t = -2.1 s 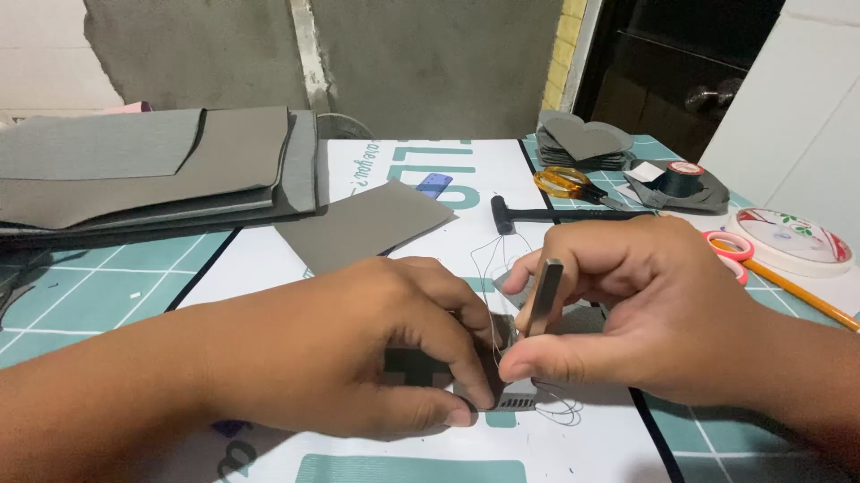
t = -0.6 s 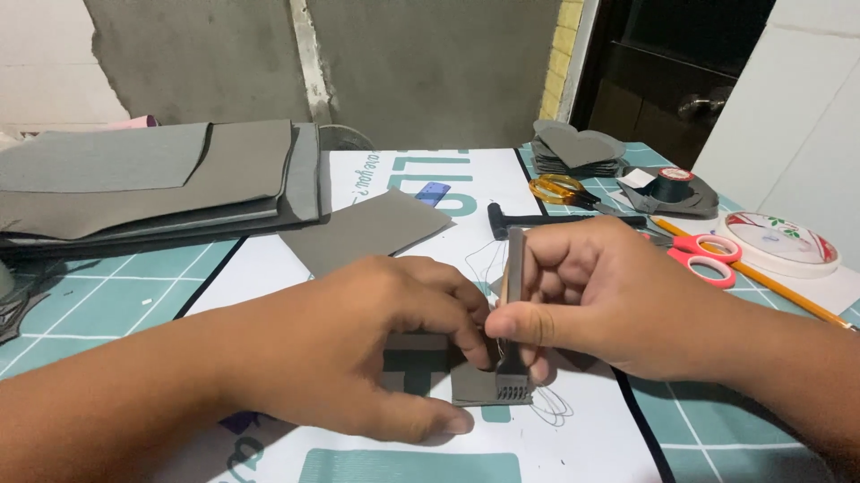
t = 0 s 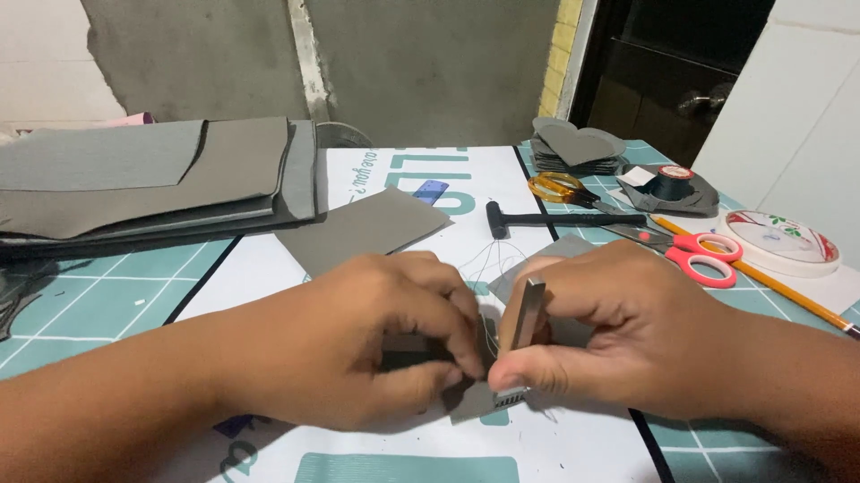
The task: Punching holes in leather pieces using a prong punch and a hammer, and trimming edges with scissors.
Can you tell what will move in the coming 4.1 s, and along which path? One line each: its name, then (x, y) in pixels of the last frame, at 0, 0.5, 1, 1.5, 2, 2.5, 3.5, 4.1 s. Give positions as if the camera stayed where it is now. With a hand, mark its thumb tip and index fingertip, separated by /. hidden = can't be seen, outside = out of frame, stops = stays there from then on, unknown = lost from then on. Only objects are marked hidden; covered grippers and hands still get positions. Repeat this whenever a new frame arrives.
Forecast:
metal prong punch: (519, 338) (520, 320) (517, 323) (512, 316) (517, 321) (520, 321) (534, 334) (530, 330)
small stitched grey leather piece: (481, 384) (469, 412) (469, 413) (468, 413) (468, 413) (466, 414) (465, 417) (481, 364)
left hand: (454, 380)/(480, 389) (469, 441)/(473, 427) (462, 440)/(492, 428) (468, 437)/(517, 443) (463, 444)/(482, 441) (457, 450)/(454, 437) (455, 449)/(456, 431) (453, 339)/(466, 326)
right hand: (498, 378)/(514, 374) (516, 348)/(522, 372) (510, 352)/(513, 370) (506, 338)/(508, 355) (509, 348)/(515, 368) (508, 351)/(518, 370) (512, 374)/(520, 377) (505, 370)/(524, 367)

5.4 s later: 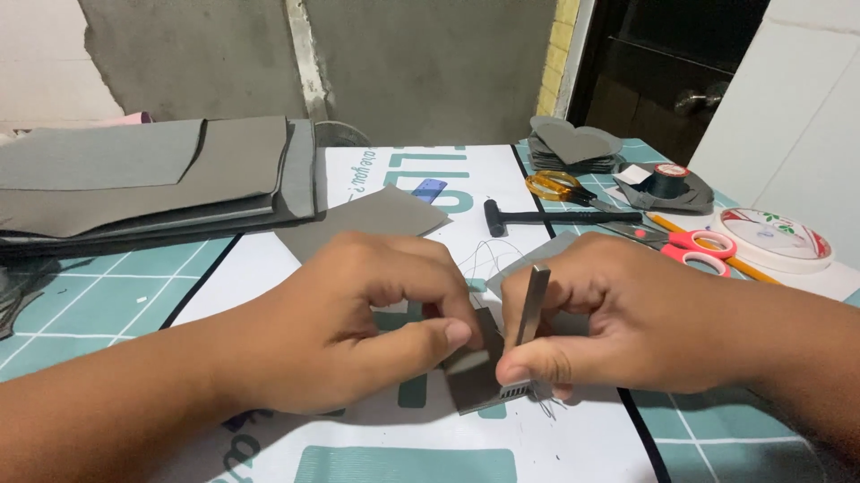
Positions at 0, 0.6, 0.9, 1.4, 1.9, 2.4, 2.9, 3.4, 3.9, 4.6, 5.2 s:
metal prong punch: (527, 329) (507, 300) (547, 241) (584, 183) hidden hidden hidden (544, 273) stops
small stitched grey leather piece: (481, 362) (478, 339) (447, 349) (458, 332) (486, 311) (529, 287) (514, 256) (452, 236) (404, 211) (435, 252) (432, 245)
red-handled scissors: (675, 244) (675, 244) (675, 244) (675, 244) (675, 244) (675, 244) (675, 244) (675, 244) (675, 244) (677, 249) (654, 171)
left hand: (465, 326)/(461, 356) (493, 285)/(510, 243) (479, 286)/(494, 241) (473, 284)/(489, 227) (478, 262)/(480, 206) (484, 218)/(510, 162) (464, 213)/(475, 197) (450, 208)/(450, 225) (424, 204)/(426, 214) (467, 243)/(484, 257) (464, 229)/(470, 246)
right hand: (501, 374)/(534, 383) (491, 344)/(486, 346) (529, 276)/(496, 284) (564, 177)/(570, 228) (501, 283)/(513, 289) (527, 252)/(549, 248) (531, 232)/(549, 228) (550, 186)/(533, 210) (635, 190)/(630, 203) (709, 268)/(690, 255) (682, 233)/(642, 181)

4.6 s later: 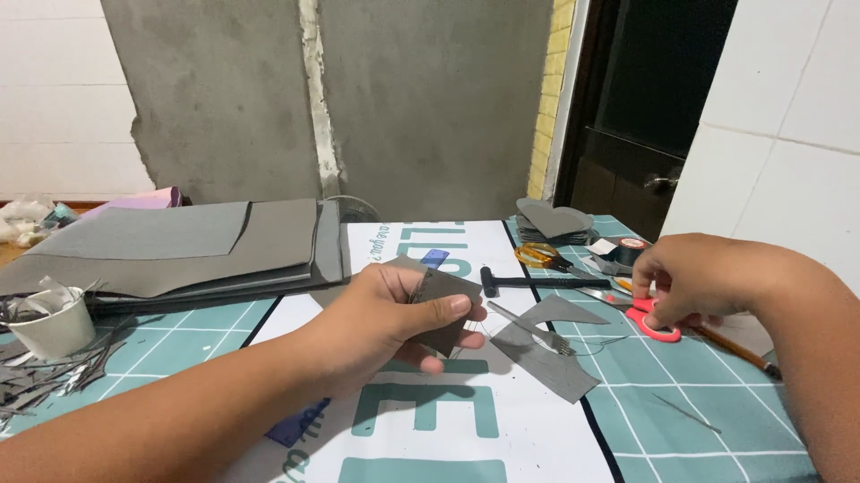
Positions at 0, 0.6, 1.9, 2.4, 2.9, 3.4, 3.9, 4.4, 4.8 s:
small stitched grey leather piece: (445, 309) (443, 304) (454, 346) (457, 351) (455, 351) (455, 351) (455, 354) (457, 357) (462, 367)
red-handled scissors: (636, 309) (589, 250) (549, 386) (551, 392) stops
left hand: (467, 302)/(480, 312) (465, 292)/(469, 304) (486, 333)/(491, 348) (492, 342)/(492, 361) (491, 342)/(494, 362) (492, 343)/(494, 361) (491, 345)/(491, 367) (489, 338)/(490, 364) (493, 351)/(498, 377)
right hand: (659, 324)/(646, 313) (622, 295)/(593, 257) (565, 425)/(529, 385) (565, 451)/(533, 380) (571, 440)/(539, 378) (582, 433)/(541, 377) (587, 441)/(545, 379) (580, 455)/(546, 385) (577, 452)/(544, 387)

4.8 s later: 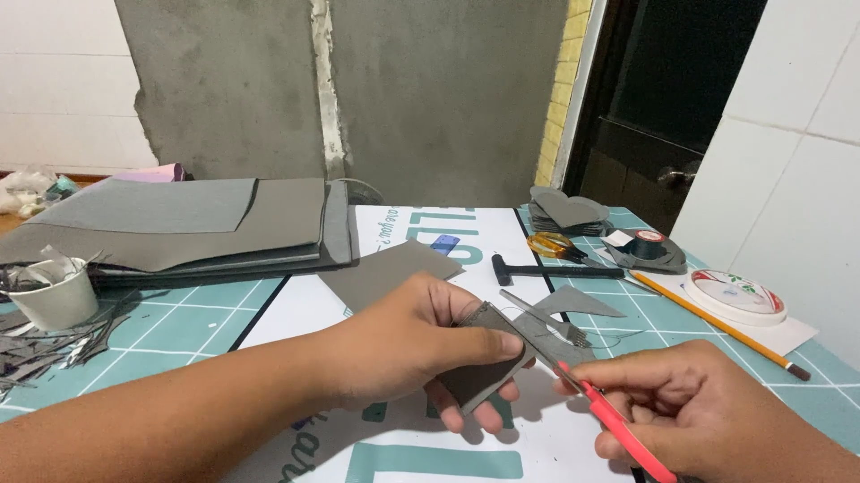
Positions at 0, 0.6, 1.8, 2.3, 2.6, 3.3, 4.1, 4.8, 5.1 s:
small stitched grey leather piece: (484, 357) (484, 359) (499, 332) (521, 317) (528, 359) (557, 350) (556, 353) (534, 360) (526, 328)
red-handled scissors: (580, 385) (580, 384) (611, 307) (581, 324) (598, 316) stops
left hand: (517, 342)/(520, 369) (523, 345)/(525, 376) (510, 313)/(529, 342) (518, 319)/(558, 324) (534, 377)/(583, 342) (537, 386)/(539, 386) (541, 395)/(509, 403) (551, 379)/(569, 333) (522, 335)/(536, 294)
right hand: (594, 447)/(559, 380) (588, 444)/(555, 381) (621, 354)/(629, 342) (627, 338)/(609, 342) (588, 393)/(595, 328) (597, 387)/(598, 382) (597, 401)/(629, 382) (590, 370)/(552, 351) (573, 369)/(572, 300)

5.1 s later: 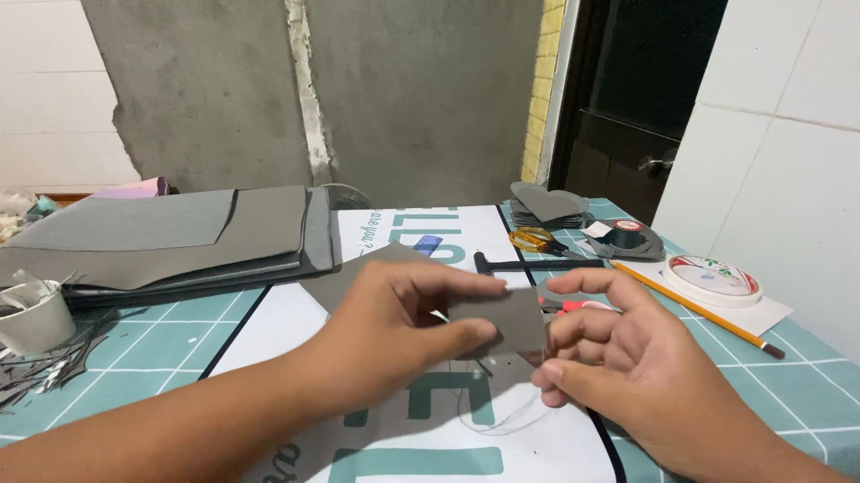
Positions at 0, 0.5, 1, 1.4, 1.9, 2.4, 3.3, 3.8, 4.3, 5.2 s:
small stitched grey leather piece: (499, 325) (498, 320) (498, 360) (496, 385) (494, 405) (490, 414) (396, 278) (390, 250) (423, 271) (440, 289)
left hand: (494, 333)/(508, 291) (489, 333)/(500, 286) (504, 355)/(516, 315) (510, 352)/(512, 368) (505, 364)/(492, 382) (507, 367)/(503, 373) (379, 237)/(381, 244) (371, 221)/(378, 237) (409, 244)/(412, 257) (429, 258)/(425, 268)
right hand: (549, 362)/(546, 295) (561, 366)/(543, 312) (543, 365)/(540, 368) (536, 379)/(536, 386) (540, 393)/(548, 405) (536, 401)/(538, 410) (537, 361)/(534, 379) (504, 358)/(511, 380) (512, 358)/(527, 377) (581, 274)/(568, 225)

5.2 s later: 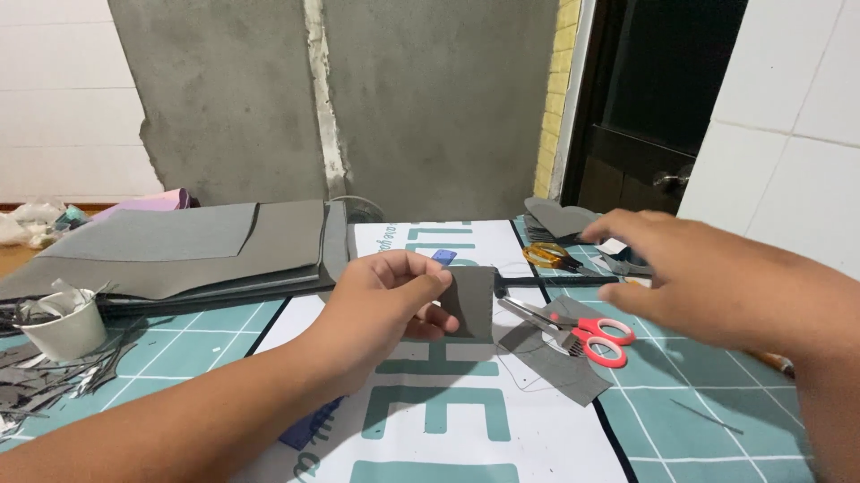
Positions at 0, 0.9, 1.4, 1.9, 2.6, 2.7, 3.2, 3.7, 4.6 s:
metal prong punch: (542, 326) (540, 325) (539, 292) (549, 270) (530, 303) (527, 327) (504, 375) stops
small stitched grey leather piece: (460, 305) (472, 406) (471, 403) (468, 415) (474, 422) (481, 422) stops
left hand: (449, 273)/(444, 283) (502, 379)/(506, 387) (493, 392)/(514, 374) (488, 440)/(502, 432) (485, 441)/(482, 408) (481, 436)/(491, 416) (474, 424)/(496, 423) (474, 445)/(495, 433) (470, 447)/(494, 435)
right hand: (599, 292)/(586, 242) (572, 335)/(584, 346) (565, 301)/(572, 307) (559, 280)/(543, 273) (534, 304)/(516, 291) (531, 326)/(525, 311) (502, 374)/(503, 371) (505, 372)/(504, 369) (505, 376)/(506, 378)

